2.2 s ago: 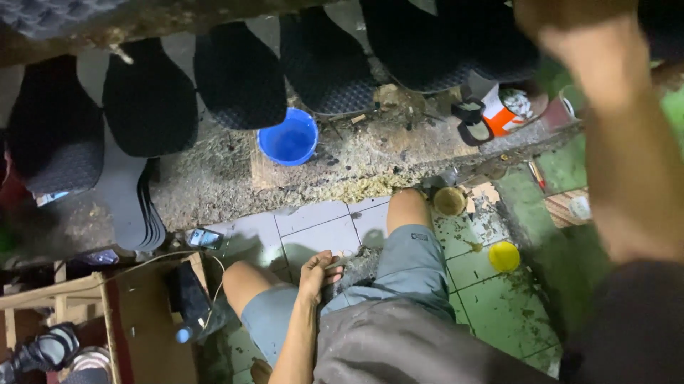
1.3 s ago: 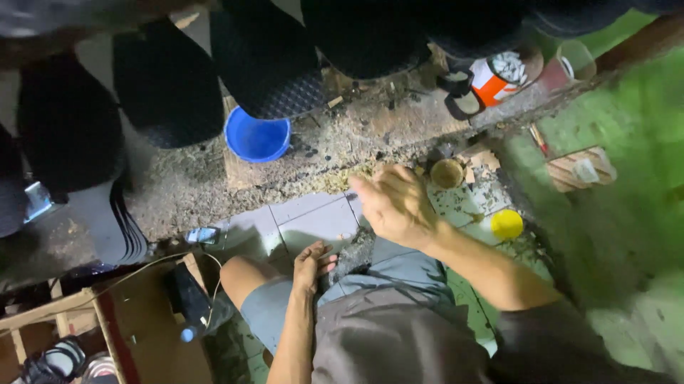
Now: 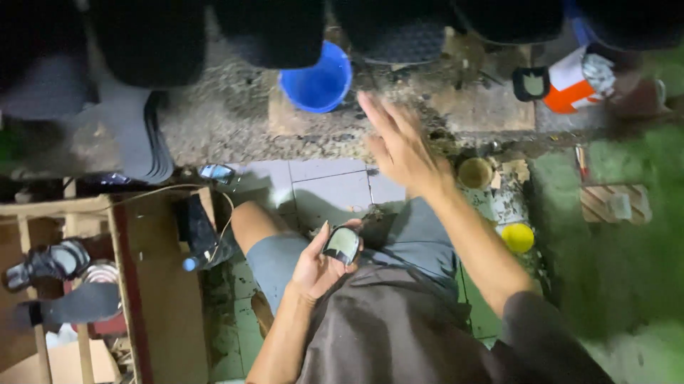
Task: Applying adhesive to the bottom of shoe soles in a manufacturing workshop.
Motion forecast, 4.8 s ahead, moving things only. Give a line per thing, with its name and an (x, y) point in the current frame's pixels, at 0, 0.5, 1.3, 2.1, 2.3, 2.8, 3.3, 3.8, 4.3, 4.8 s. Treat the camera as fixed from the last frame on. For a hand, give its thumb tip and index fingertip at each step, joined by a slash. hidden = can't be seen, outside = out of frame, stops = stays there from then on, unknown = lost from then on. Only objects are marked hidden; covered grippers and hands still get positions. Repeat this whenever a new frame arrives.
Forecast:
black heel block with pale green inside: (342, 244) (320, 237) (307, 206) (314, 202) (315, 206) (321, 221) (311, 199) (298, 209) (285, 209) (312, 208)
left hand: (328, 227)/(361, 225) (328, 251)/(318, 232) (324, 225)/(289, 203) (333, 215)/(297, 191) (331, 223)/(304, 191) (324, 245)/(323, 206) (298, 215)/(314, 187) (278, 188)/(309, 207) (269, 196)/(293, 217) (298, 188)/(313, 209)
right hand: (364, 141)/(360, 106) (333, 62)/(326, 92) (306, 231)/(297, 185) (317, 233)/(299, 195) (322, 243)/(296, 204) (339, 241)/(298, 225) (381, 253)/(330, 249) (321, 187)/(297, 158) (332, 77)/(325, 62) (304, 245)/(282, 205)

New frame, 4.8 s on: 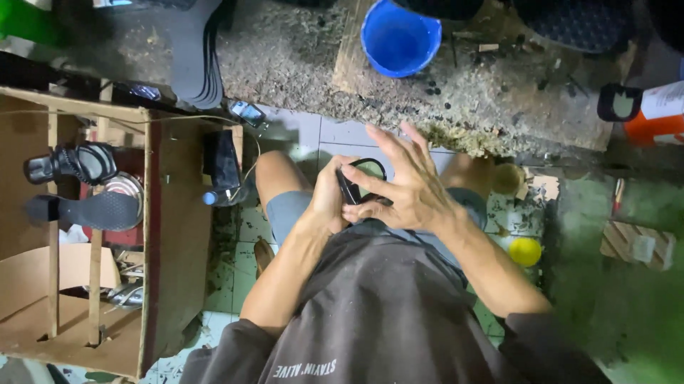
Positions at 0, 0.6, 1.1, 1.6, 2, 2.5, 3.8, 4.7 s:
black heel block with pale green inside: (361, 180) (363, 182) (364, 187) (426, 181) (440, 185) (446, 187) (408, 187) (397, 186)
black textured shoe sole: (190, 48) (190, 48) (190, 48) (190, 48) (259, 119) (424, 212) (424, 208) (413, 209)
left hand: (355, 156)/(364, 181) (353, 155)/(368, 181) (358, 156)/(377, 174) (214, 113)/(184, 64) (259, 154)/(262, 136) (401, 167)/(409, 162) (407, 194)/(402, 170) (406, 192)/(399, 183)
right hand: (354, 217)/(342, 171) (382, 231)/(360, 183) (369, 210)/(401, 141) (428, 207)/(456, 143) (455, 200)/(460, 151) (444, 209)/(486, 168) (408, 198)/(440, 179) (397, 199)/(428, 179)

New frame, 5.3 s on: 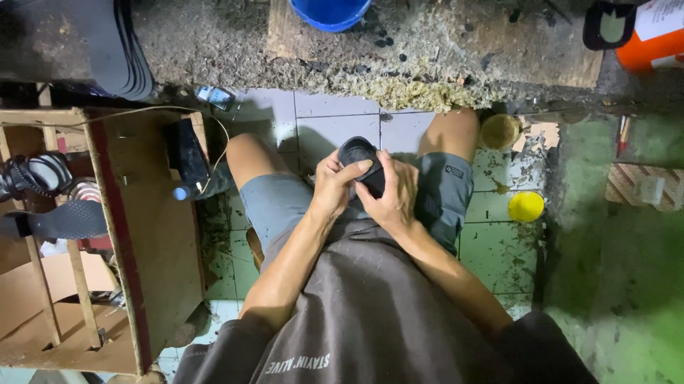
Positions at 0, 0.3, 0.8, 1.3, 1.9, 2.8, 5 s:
black heel block with pale green inside: (359, 159) (361, 156) (379, 170) (402, 188) (364, 173) (376, 179) hidden
black textured shoe sole: (373, 182) (383, 194) (399, 209) (409, 218) (394, 209) (387, 215) hidden
left hand: (368, 163)/(361, 155) (369, 166)/(362, 154) (391, 187)/(388, 159) (410, 203)/(412, 173) (378, 193)/(376, 162) (388, 198)/(387, 171) (365, 175)/(368, 170)
right hand: (362, 178)/(387, 151) (395, 165)/(419, 129) (401, 157)/(414, 115) (395, 164)/(379, 113) (453, 176)/(453, 109) (380, 204)/(364, 109) unknown

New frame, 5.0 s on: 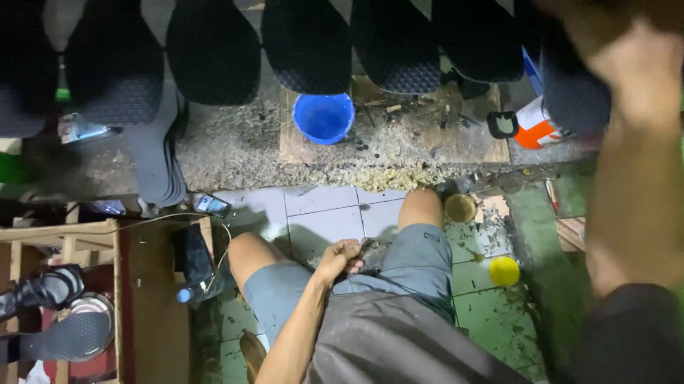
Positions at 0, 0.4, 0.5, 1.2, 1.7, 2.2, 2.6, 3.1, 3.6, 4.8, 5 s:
left hand: (357, 249)/(358, 245) (348, 242)/(349, 242) (348, 242)/(349, 242) (338, 240)/(343, 238) (339, 239)/(341, 240) (339, 237)/(342, 238) (325, 220)/(338, 220) (298, 215)/(307, 213) (312, 223)/(316, 215) (314, 211)/(298, 214) (321, 219)/(300, 217)

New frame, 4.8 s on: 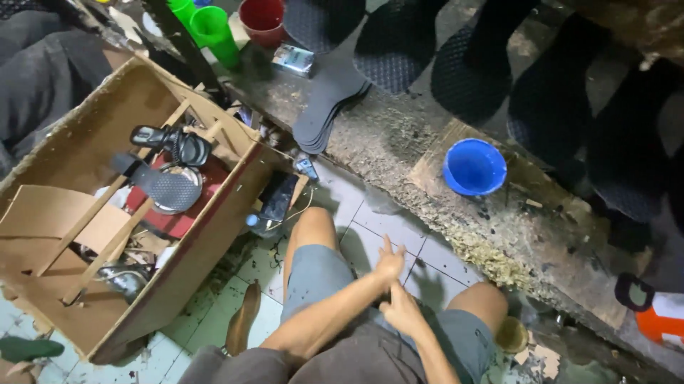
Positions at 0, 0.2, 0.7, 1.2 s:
right hand: (381, 304)/(386, 265) (379, 306)/(379, 267) (373, 321)/(373, 283) (401, 258)/(403, 252)

